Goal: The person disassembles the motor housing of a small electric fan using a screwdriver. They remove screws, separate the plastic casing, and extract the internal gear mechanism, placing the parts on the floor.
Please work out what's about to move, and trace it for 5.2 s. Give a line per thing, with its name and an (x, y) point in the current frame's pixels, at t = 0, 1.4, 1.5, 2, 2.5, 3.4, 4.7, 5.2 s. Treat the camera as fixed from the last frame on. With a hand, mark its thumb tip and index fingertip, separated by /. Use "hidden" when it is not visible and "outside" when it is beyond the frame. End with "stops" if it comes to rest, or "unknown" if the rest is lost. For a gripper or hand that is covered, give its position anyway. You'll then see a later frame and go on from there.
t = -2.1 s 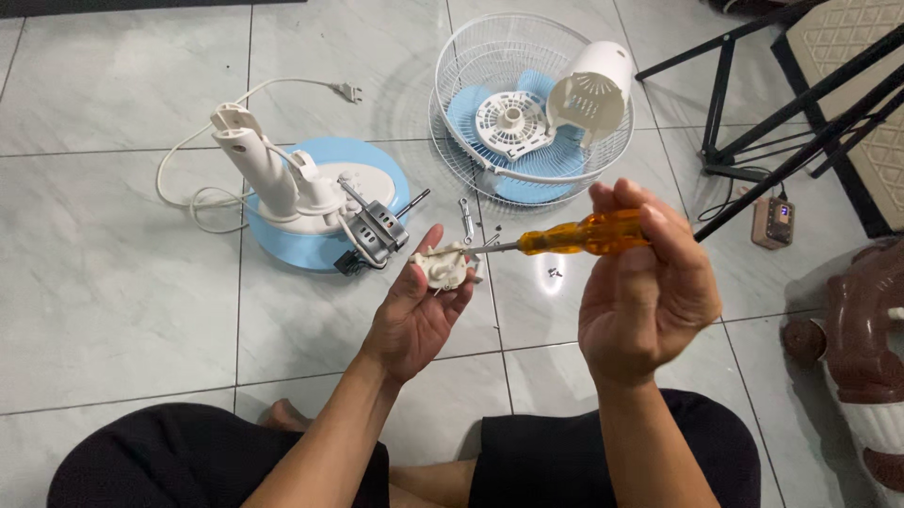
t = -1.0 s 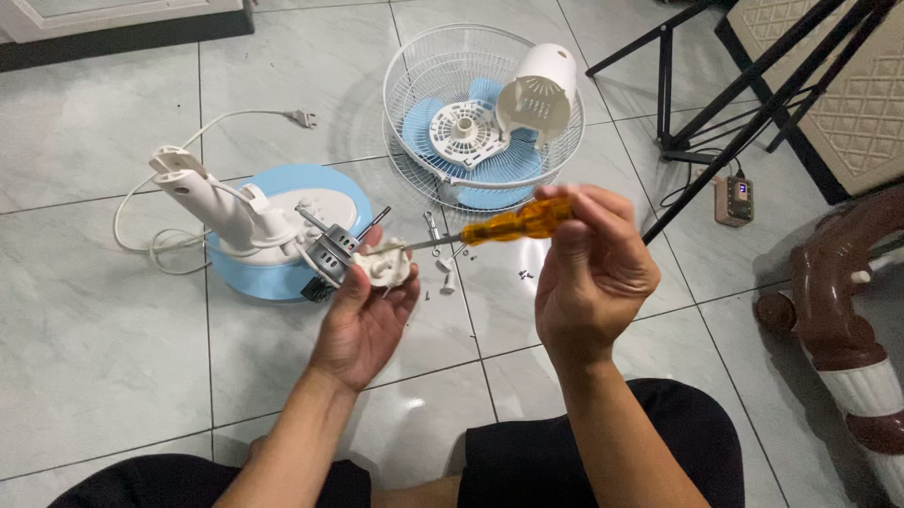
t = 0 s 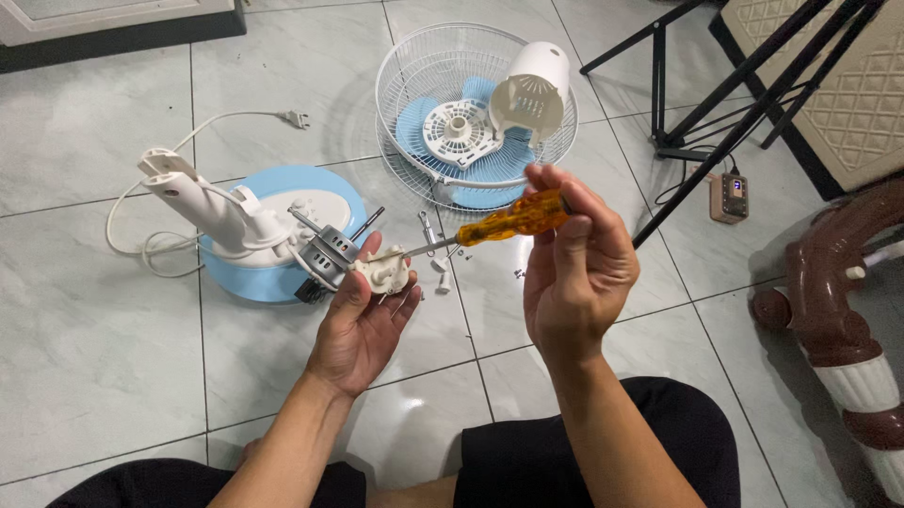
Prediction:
orange-handled screwdriver: (494, 226) (496, 223) (496, 227) (528, 225) (491, 251) (459, 264) (501, 264) (560, 212)
cream plastic gearbox housing with gears: (386, 278) (391, 277) (393, 277) (391, 276) (397, 282) (415, 287) (384, 274) (396, 277)
cream plastic gearbox cover: (387, 271) (392, 270) (394, 270) (391, 270) (398, 275) (415, 280) (385, 269) (396, 272)
left hand: (354, 276)/(380, 237) (361, 276)/(386, 240) (360, 276)/(389, 239) (357, 274)/(388, 238) (359, 280)/(394, 237) (393, 283)/(410, 246) (343, 267)/(385, 237) (359, 285)/(393, 239)
right hand: (576, 229)/(566, 199) (579, 225)/(568, 188) (563, 219)/(569, 187) (511, 226)/(633, 187) (451, 262)/(454, 256) (437, 274)/(440, 280) (493, 260)/(480, 243) (556, 216)/(660, 170)

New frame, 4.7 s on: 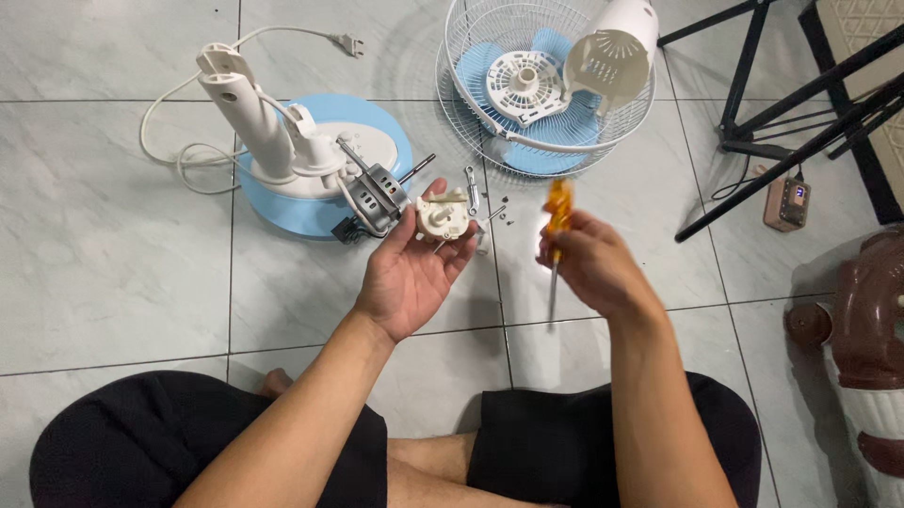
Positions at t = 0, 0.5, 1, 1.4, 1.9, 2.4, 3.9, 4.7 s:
orange-handled screwdriver: (558, 233) (658, 183) (619, 205) (610, 207) (594, 221) (588, 217) (596, 212) (593, 211)
cream plastic gearbox housing with gears: (442, 222) (459, 226) stops
cream plastic gearbox cover: (444, 216) (461, 220) stops
left hand: (405, 206)/(445, 183) (425, 226)/(458, 186) (437, 229)/(460, 187) (437, 228)/(459, 187) (438, 230)/(456, 193) (436, 227)/(453, 192) (444, 233)/(457, 201) (440, 230)/(454, 200)
right hand: (552, 227)/(537, 207) (659, 185)/(786, 152) (597, 210)/(742, 179) (589, 216)/(731, 184) (635, 235)/(692, 199) (651, 228)/(690, 183) (686, 219)/(683, 188) (690, 212)/(677, 189)

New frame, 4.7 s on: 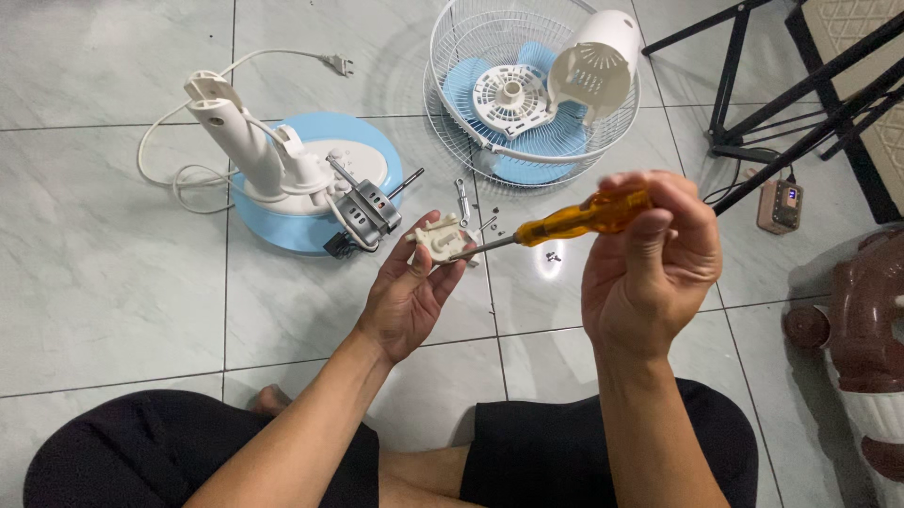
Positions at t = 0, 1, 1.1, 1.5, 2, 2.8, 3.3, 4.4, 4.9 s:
orange-handled screwdriver: (562, 224) (569, 223) (570, 222) (571, 220) (573, 211) (586, 210) (591, 209) (487, 276) (489, 272)
right hand: (654, 223)/(640, 201) (670, 229)/(651, 196) (674, 220)/(656, 191) (681, 222)/(661, 180) (665, 221)/(660, 168) (678, 213)/(674, 159) (575, 208)/(698, 140) (475, 274)/(461, 255) (467, 272)/(465, 259)

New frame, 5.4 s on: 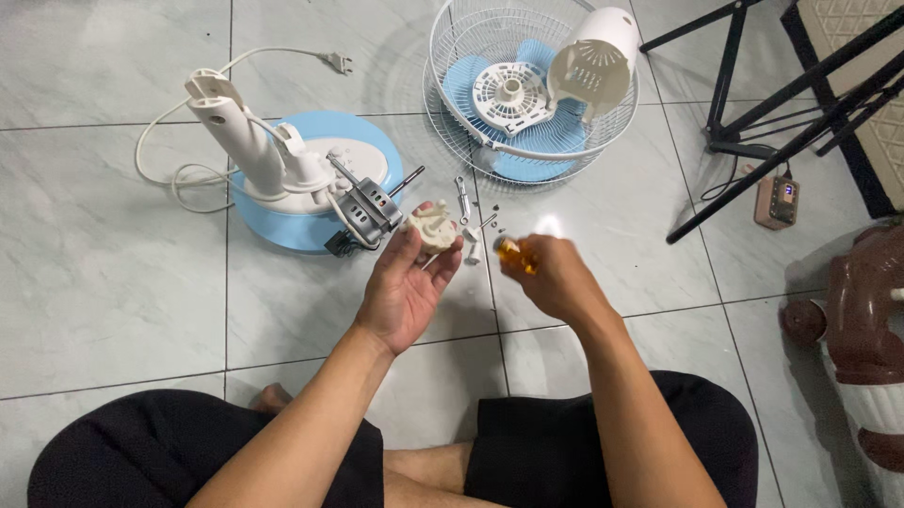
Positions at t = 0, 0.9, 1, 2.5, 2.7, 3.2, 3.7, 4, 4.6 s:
orange-handled screwdriver: (516, 255) (535, 284) stops
cream plastic gearbox housing with gears: (432, 233) (433, 233) (434, 233) (466, 254) (466, 254) (470, 254) (468, 249) stops
cream plastic gearbox cover: (434, 226) (435, 226) (435, 226) (471, 248) (470, 248) (484, 251) (485, 247) (488, 246) (499, 240)
left hand: (410, 230)/(430, 208) (407, 231)/(433, 207) (408, 231)/(434, 207) (439, 257)/(469, 224) (439, 255)/(470, 224) (460, 265)/(475, 221) (460, 263)/(462, 212) (454, 259)/(460, 211) (448, 253)/(461, 212)
right hand: (507, 263)/(512, 262) (545, 304)/(546, 283) (551, 311)/(549, 287) (470, 278)/(474, 219) (469, 279)/(473, 221) (490, 283)/(480, 215) (482, 279)/(482, 216) (480, 276)/(482, 214) (492, 270)/(489, 211)

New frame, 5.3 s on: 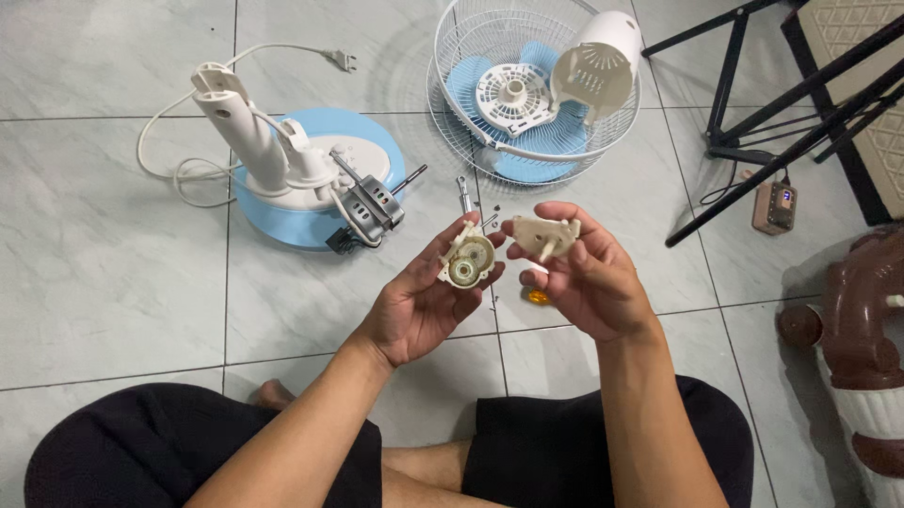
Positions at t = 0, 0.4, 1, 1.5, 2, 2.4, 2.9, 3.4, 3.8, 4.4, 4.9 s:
cream plastic gearbox cover: (544, 237) (561, 248) (573, 241) (579, 236) (557, 235) (528, 241) (513, 238) (507, 226) (511, 226) (507, 224) (514, 254)
left hand: (442, 254)/(473, 213) (444, 260)/(477, 217) (434, 251)/(469, 210) (433, 248)/(480, 226) (434, 247)/(485, 230) (439, 254)/(491, 238) (441, 254)/(487, 236) (436, 253)/(484, 228) (440, 253)/(487, 229) (427, 241)/(471, 224) (455, 278)/(465, 245)
right hand: (577, 244)/(540, 208) (597, 259)/(558, 209) (614, 247)/(566, 209) (618, 245)/(569, 208) (601, 235)/(556, 217) (563, 241)/(524, 228) (543, 237)/(507, 225) (523, 235)/(517, 228) (527, 233)/(519, 234) (530, 228)/(522, 232) (530, 249)/(528, 256)

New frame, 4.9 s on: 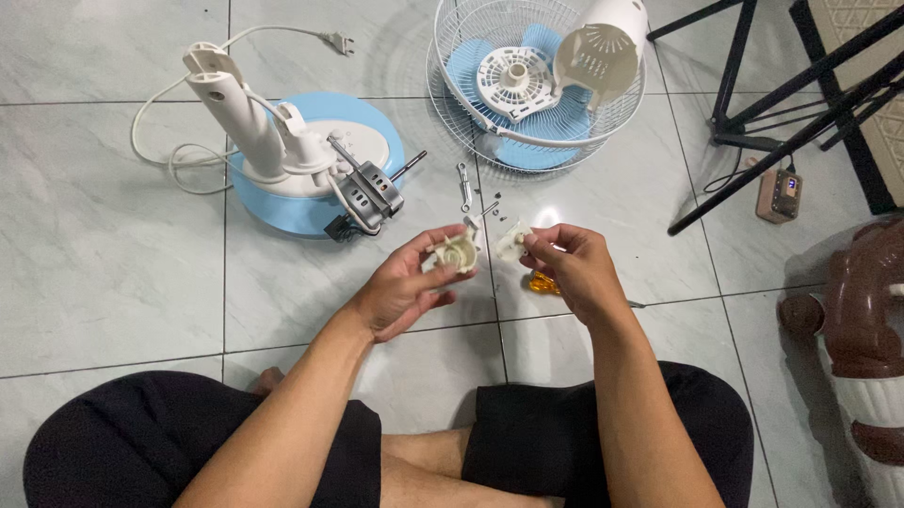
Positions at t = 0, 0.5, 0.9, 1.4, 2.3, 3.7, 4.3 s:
cream plastic gearbox housing with gears: (453, 253) (440, 282) (441, 279) (446, 290) stops
cream plastic gearbox cover: (513, 243) (498, 268) (496, 271) (493, 266) (472, 246) (465, 244) (296, 264)
left hand: (452, 267)/(463, 233) (448, 295)/(439, 271) (449, 294)/(440, 261) (443, 291)/(417, 244) (463, 247)/(462, 257) (467, 259)/(465, 264) (131, 288)/(117, 251)
right hand: (529, 237)/(527, 245) (514, 260)/(514, 266) (512, 260)/(513, 267) (510, 255)/(511, 263) (481, 260)/(481, 233) (475, 257)/(475, 243) (315, 267)/(311, 250)

